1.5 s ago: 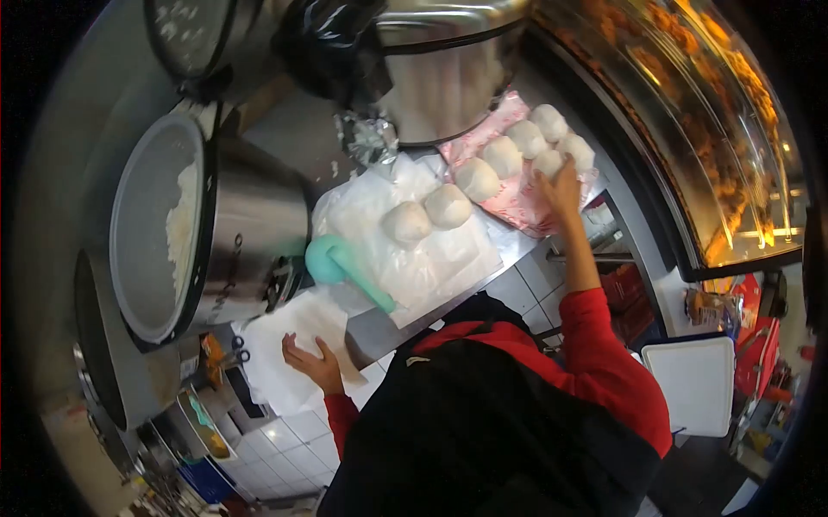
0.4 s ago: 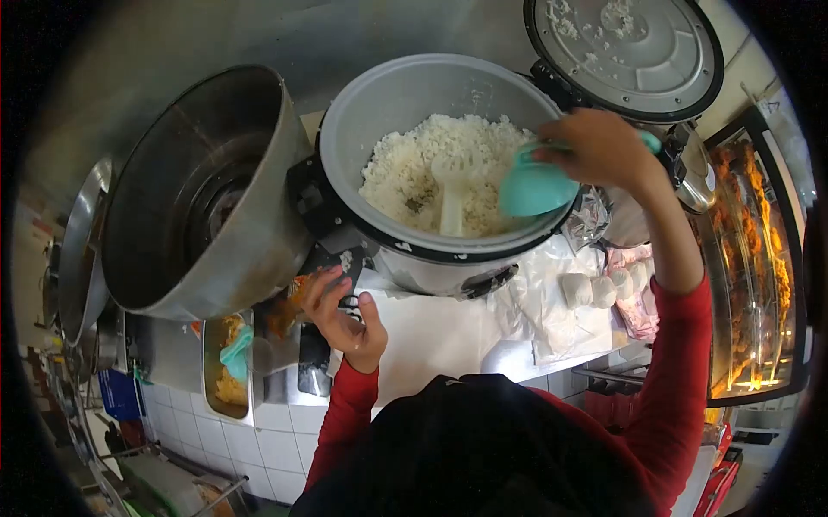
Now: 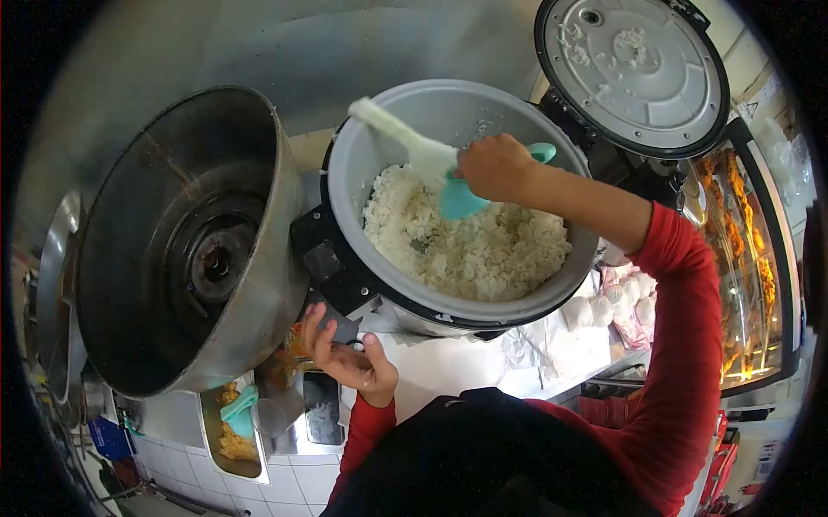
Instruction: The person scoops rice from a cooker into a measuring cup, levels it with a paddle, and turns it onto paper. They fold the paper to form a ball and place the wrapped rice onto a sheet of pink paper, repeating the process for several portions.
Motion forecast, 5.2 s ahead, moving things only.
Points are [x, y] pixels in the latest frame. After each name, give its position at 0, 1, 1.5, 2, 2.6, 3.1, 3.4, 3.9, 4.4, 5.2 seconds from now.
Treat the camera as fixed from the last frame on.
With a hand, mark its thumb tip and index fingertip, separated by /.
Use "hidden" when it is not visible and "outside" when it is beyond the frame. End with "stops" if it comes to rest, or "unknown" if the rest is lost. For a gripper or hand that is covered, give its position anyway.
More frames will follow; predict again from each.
teal measuring scoop: [466, 196] [476, 274] [501, 252] [492, 175] [516, 269] [520, 222] [518, 136] [396, 144] [390, 151] [464, 125]
white rice paddle: [417, 146] [442, 235] [442, 235] [442, 235] [442, 235] [442, 235] [442, 235] [442, 235] [555, 112] [505, 112]
molded rice portion: hidden hidden [500, 266] [477, 185] [494, 212] [509, 235] [487, 89] [375, 86] [385, 101] [483, 83]
right hand: [471, 179]/[478, 169] [473, 246]/[505, 264] [512, 229]/[540, 246] [512, 160]/[529, 188] [509, 235]/[545, 243] [520, 203]/[551, 234] [511, 153]/[523, 174] [440, 205]/[434, 199] [589, 153]/[573, 131] [567, 191]/[550, 159]

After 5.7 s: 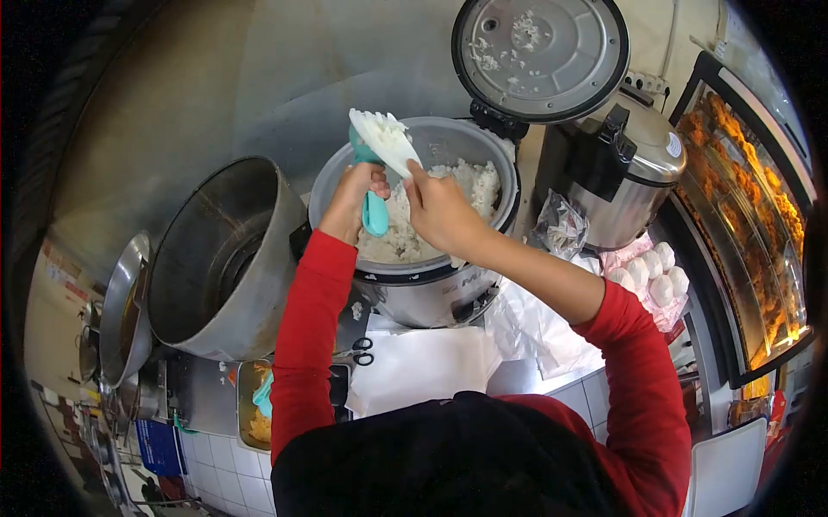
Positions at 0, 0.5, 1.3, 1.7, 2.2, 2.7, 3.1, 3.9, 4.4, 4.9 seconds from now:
teal measuring scoop: [366, 153] [325, 270] [413, 376] [471, 353] [524, 315] stops
white rice paddle: [389, 143] [462, 224] stops
white wrapping paper sheet: [422, 364] [422, 364] [422, 364] [419, 386] [423, 384] [420, 379] [427, 381] [431, 378] stops
molded rice portion: [386, 127] [305, 231] [394, 351] [418, 379] [418, 379] [418, 379] [427, 393] [434, 393] stops
left hand: [381, 165]/[372, 169] [338, 283]/[350, 278] [411, 438]/[412, 426] [405, 436]/[411, 426] [407, 410]/[401, 410] [396, 413]/[390, 400] [391, 426]/[392, 420] [432, 418]/[447, 402] [413, 389]/[420, 371] [412, 393]/[401, 376]
right hand: [413, 180]/[410, 171] [417, 198]/[424, 196] [450, 389]/[430, 372] [494, 364]/[488, 357] [467, 403]/[463, 371] [455, 391]/[456, 394] [473, 401]/[474, 403] [450, 366]/[448, 362] [459, 405]/[456, 387] [457, 381]/[466, 373]

